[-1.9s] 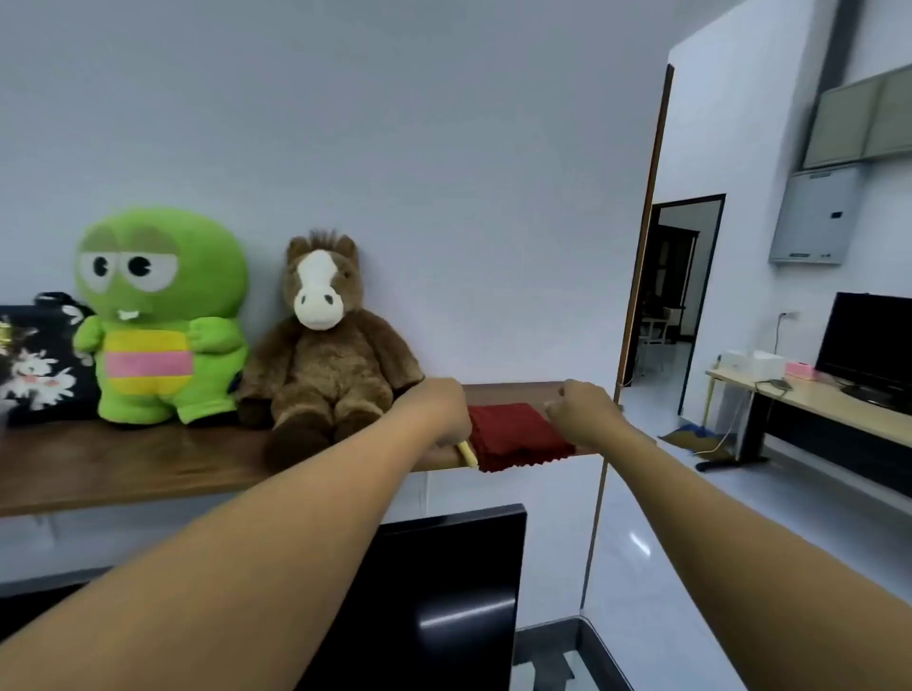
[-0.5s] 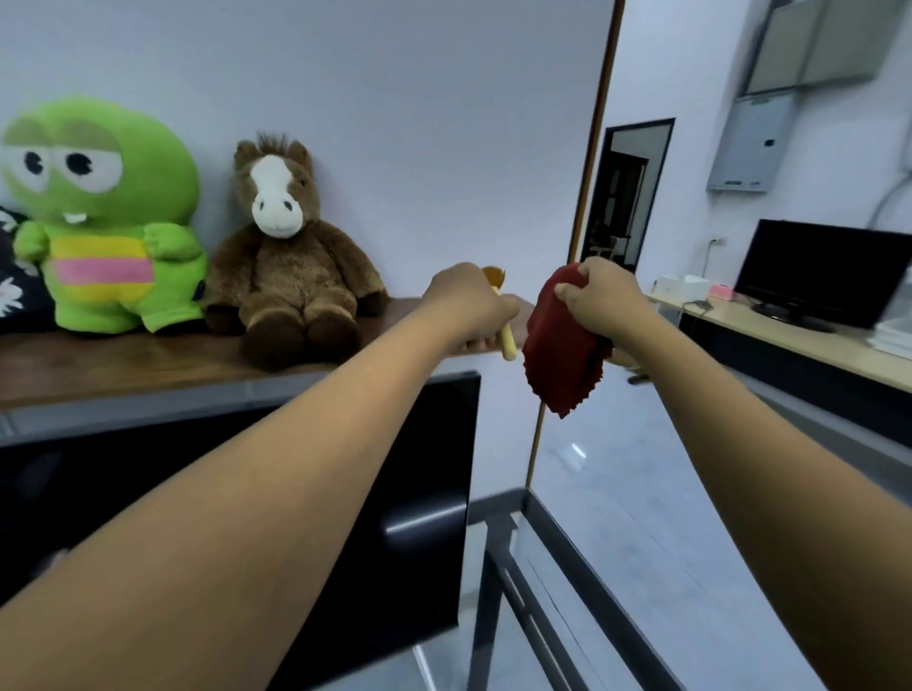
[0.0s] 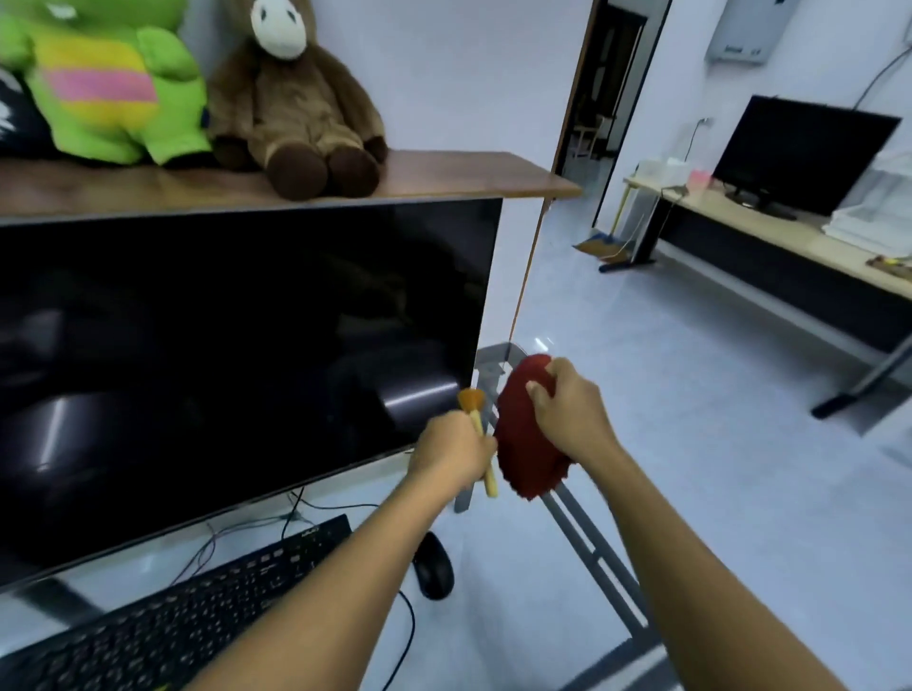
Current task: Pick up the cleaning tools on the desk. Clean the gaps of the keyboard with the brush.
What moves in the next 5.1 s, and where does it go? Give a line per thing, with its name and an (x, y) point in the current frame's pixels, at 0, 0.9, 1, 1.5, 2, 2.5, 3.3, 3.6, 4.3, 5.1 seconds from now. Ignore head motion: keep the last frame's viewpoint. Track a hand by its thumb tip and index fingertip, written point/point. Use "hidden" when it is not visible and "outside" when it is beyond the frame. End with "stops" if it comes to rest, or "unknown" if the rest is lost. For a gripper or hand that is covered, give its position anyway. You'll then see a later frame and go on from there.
yellow-handled brush: (480, 439) (485, 562) (484, 563) (483, 565) (333, 533) (90, 617) (76, 690) outside outside (57, 639)
red cleaning cloth: (532, 427) (535, 570) (535, 570) (549, 556) stops
left hand: (487, 437)/(481, 452) (484, 571)/(482, 579) (484, 572)/(481, 577) (397, 516)/(389, 522) (52, 665)/(68, 655) outside outside outside outside outside
right hand: (535, 380)/(544, 369) (560, 527)/(562, 531) (556, 528)/(560, 531) (480, 570)/(494, 558) (345, 542)/(353, 549) (95, 628)/(103, 617) (86, 667)/(78, 675) (67, 674)/(53, 683) (71, 682)/(61, 690) (66, 615)/(52, 628)

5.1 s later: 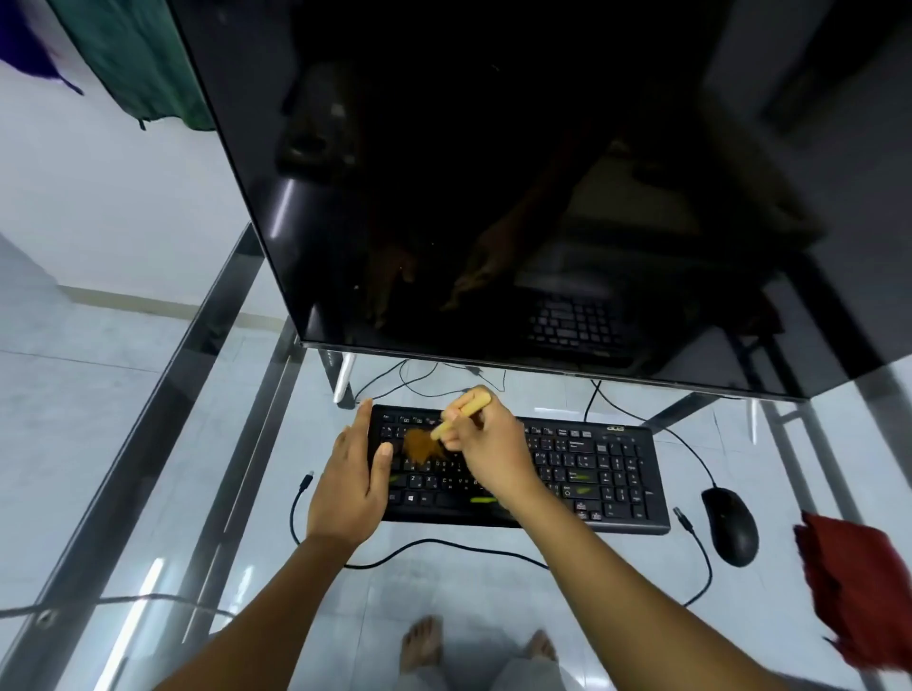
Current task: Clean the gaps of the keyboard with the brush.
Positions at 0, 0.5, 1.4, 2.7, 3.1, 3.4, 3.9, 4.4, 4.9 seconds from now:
yellow-handled brush: (447, 425) (427, 394) (478, 445) (579, 452) (570, 508) (592, 486) (617, 436) (663, 463) (691, 481)
left hand: (386, 445)/(366, 397) (387, 445)/(368, 399) (386, 442)/(371, 399) (489, 451)/(475, 415) (487, 445)/(475, 412) (543, 480)/(518, 411) (560, 509)/(537, 416) (578, 523)/(559, 421) (582, 522)/(555, 419)
right hand: (452, 407)/(448, 415) (426, 383)/(422, 392) (488, 429)/(485, 436) (577, 455)/(569, 452) (576, 491)/(573, 498) (593, 471)/(591, 480) (625, 427)/(619, 431) (675, 468)/(665, 464) (698, 485)/(690, 478)

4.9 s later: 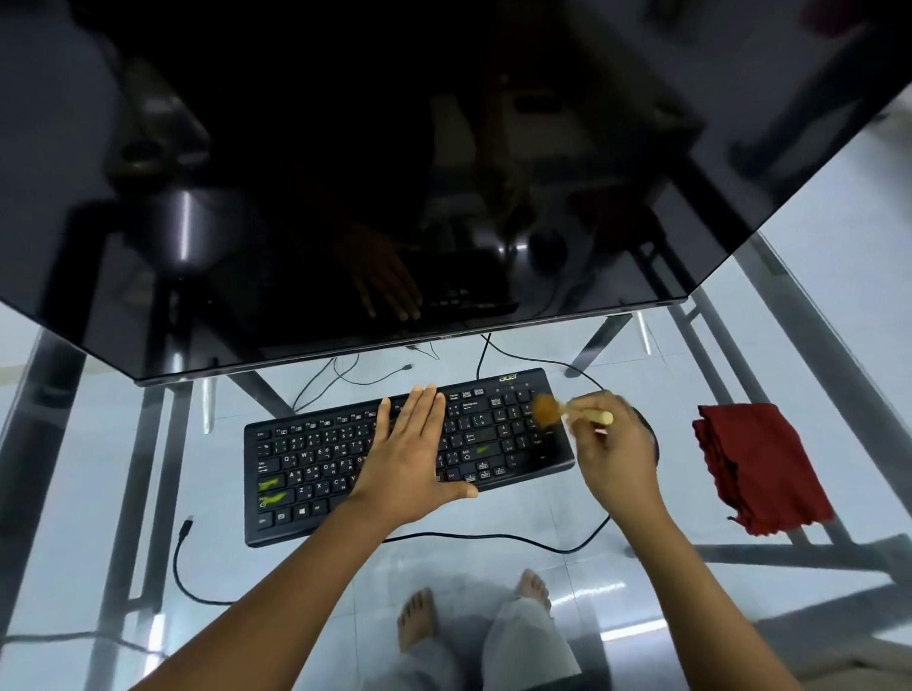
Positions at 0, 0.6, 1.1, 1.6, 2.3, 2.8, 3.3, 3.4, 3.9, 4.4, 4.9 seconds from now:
yellow-handled brush: (573, 413) (592, 434) (574, 408) (561, 375) (478, 405) (434, 390) (396, 411) (378, 435) (340, 474) (249, 530) (326, 448)
left hand: (481, 483)/(439, 387) (482, 483)/(439, 386) (480, 482)/(439, 386) (465, 478)/(418, 387) (414, 478)/(378, 399) (307, 498)/(253, 436) (321, 522)/(243, 446) (321, 524)/(241, 447) (323, 530)/(235, 446) (306, 535)/(230, 447) (302, 532)/(229, 449)
right hand: (580, 415)/(571, 411) (595, 427)/(585, 425) (584, 399)/(581, 402) (557, 383)/(548, 377) (475, 405)/(468, 410) (434, 380)/(429, 389) (397, 407)/(389, 417) (387, 419)/(377, 430) (342, 461)/(339, 470) (249, 519)/(235, 532) (332, 436)/(324, 448)

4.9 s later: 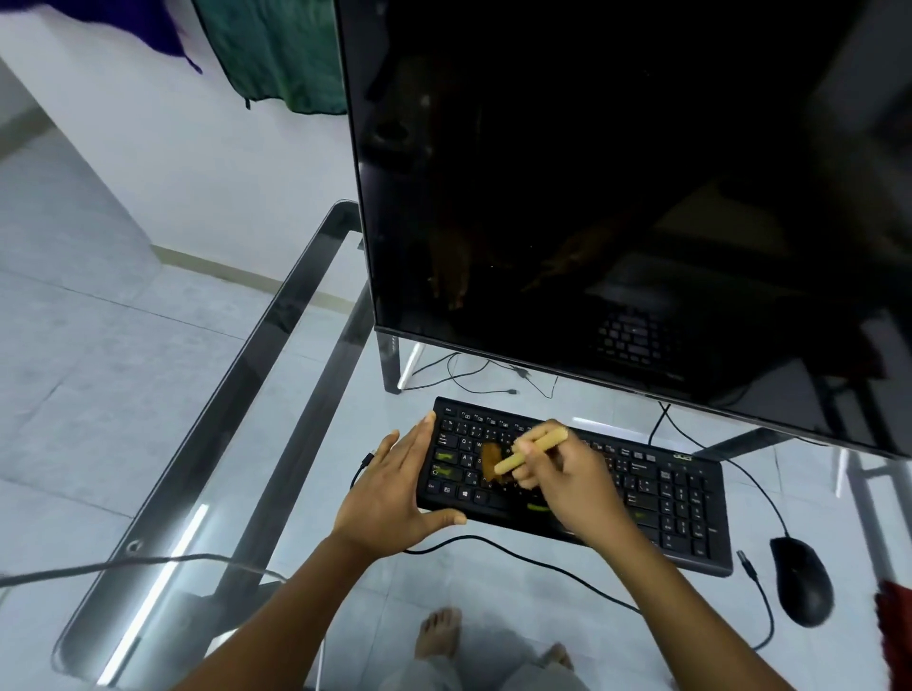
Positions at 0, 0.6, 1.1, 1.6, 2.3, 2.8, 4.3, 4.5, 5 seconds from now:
yellow-handled brush: (523, 452) (506, 388) (508, 395) (535, 408) (543, 447) (547, 462) (586, 448) (604, 457) (627, 467)
left hand: (470, 514)/(431, 413) (470, 508)/(435, 415) (470, 508)/(427, 409) (470, 508)/(428, 408) (472, 508)/(436, 411) (471, 509)/(434, 411) (567, 520)/(543, 405) (570, 525)/(545, 408) (565, 528)/(544, 412)
right hand: (530, 443)/(523, 451) (505, 382)/(495, 387) (508, 391)/(499, 395) (536, 398)/(528, 405) (543, 436)/(536, 448) (548, 446)/(543, 456) (594, 435)/(587, 444) (615, 435)/(610, 445) (645, 452)/(637, 458)

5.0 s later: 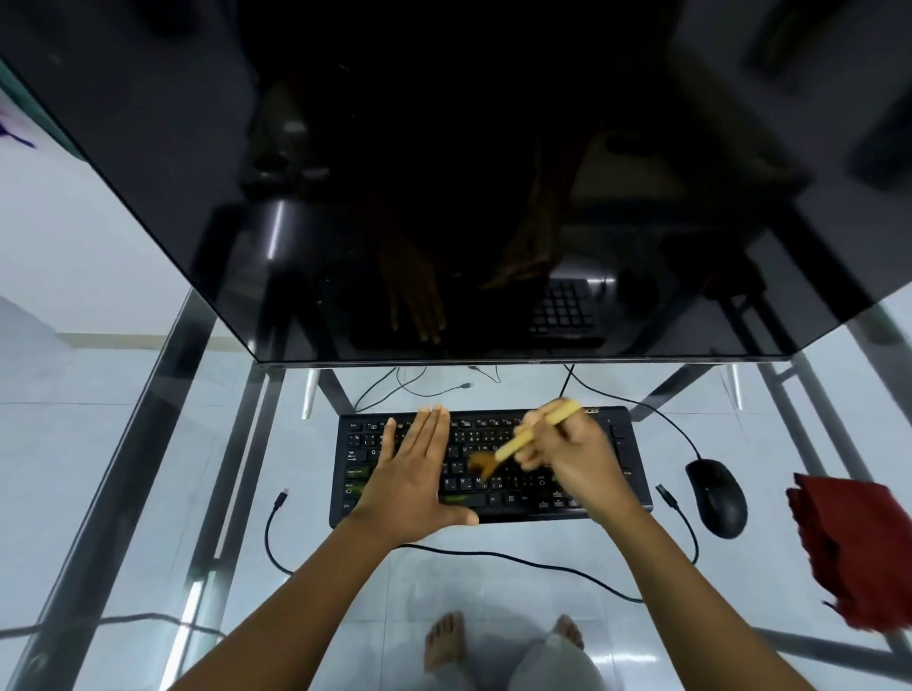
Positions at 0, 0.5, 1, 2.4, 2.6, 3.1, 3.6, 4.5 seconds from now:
yellow-handled brush: (523, 437) (552, 490) (595, 423) (664, 487) (694, 455) (640, 418) (579, 451) (512, 468)
left hand: (482, 512)/(442, 405) (486, 516)/(444, 406) (532, 506)/(502, 395) (568, 511)/(542, 402) (570, 507)/(538, 401) (543, 497)/(492, 400) (522, 503)/(481, 406) (481, 471)/(429, 392)
right hand: (536, 418)/(530, 426) (560, 472)/(553, 480) (599, 410)/(592, 419) (678, 463)/(673, 475) (699, 444)/(690, 453) (638, 413)/(628, 413) (576, 444)/(571, 448) (516, 447)/(509, 456)

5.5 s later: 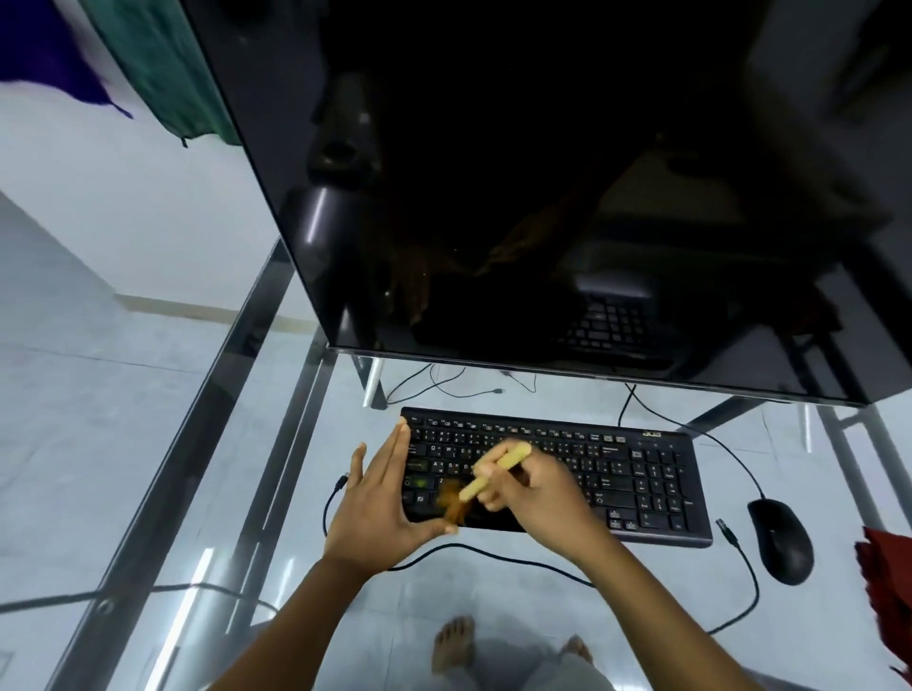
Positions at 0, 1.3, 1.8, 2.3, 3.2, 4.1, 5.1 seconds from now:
yellow-handled brush: (484, 477) (427, 427) (423, 423) (484, 426) (507, 479) (532, 406) (592, 448)
left hand: (461, 525)/(405, 424) (461, 518)/(395, 418) (458, 516)/(391, 415) (462, 517)/(400, 414) (461, 519)/(402, 419) (462, 518)/(401, 417) (555, 521)/(520, 408)
right hand: (487, 464)/(484, 474) (419, 413)/(419, 424) (417, 415)/(415, 425) (489, 422)/(480, 427) (512, 459)/(508, 465) (526, 405)/(512, 405) (595, 450)/(585, 449)

